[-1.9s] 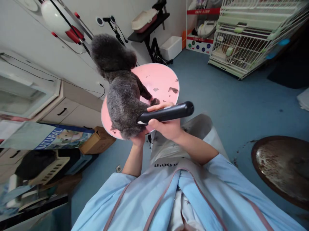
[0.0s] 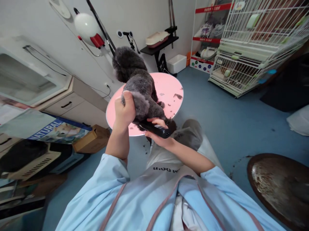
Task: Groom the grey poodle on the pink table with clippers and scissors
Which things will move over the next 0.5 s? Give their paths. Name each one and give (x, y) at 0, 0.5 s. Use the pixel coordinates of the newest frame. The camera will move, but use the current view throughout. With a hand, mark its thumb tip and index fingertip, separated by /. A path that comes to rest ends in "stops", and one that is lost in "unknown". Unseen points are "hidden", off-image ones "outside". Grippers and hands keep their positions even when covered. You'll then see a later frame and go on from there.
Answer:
black electric pet clippers: (154, 129) (176, 116)
left hand: (126, 89)/(130, 104) (117, 94)/(127, 104)
right hand: (146, 133)/(152, 122) (160, 121)/(168, 111)

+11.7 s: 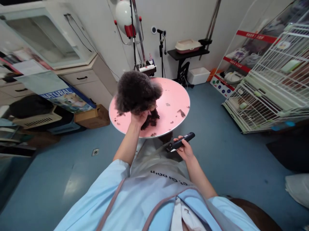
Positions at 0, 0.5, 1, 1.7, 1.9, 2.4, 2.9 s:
black electric pet clippers: (181, 142) (168, 122) (152, 89) (156, 86) (151, 93) (150, 91) (148, 96)
grey poodle: (139, 99) (132, 85) (127, 78) (125, 75) (124, 75) (129, 75) (132, 73)
left hand: (139, 102)/(142, 103) (136, 86)/(136, 94) (127, 67)/(128, 76) (144, 65)/(141, 75) (147, 62)/(144, 74) (154, 65)/(152, 70) (161, 67)/(159, 73)
right hand: (181, 139)/(179, 137) (166, 123)/(168, 120) (140, 95)/(145, 87) (140, 94)/(147, 87) (136, 99)/(143, 98) (136, 96)/(141, 95) (135, 100)/(142, 97)

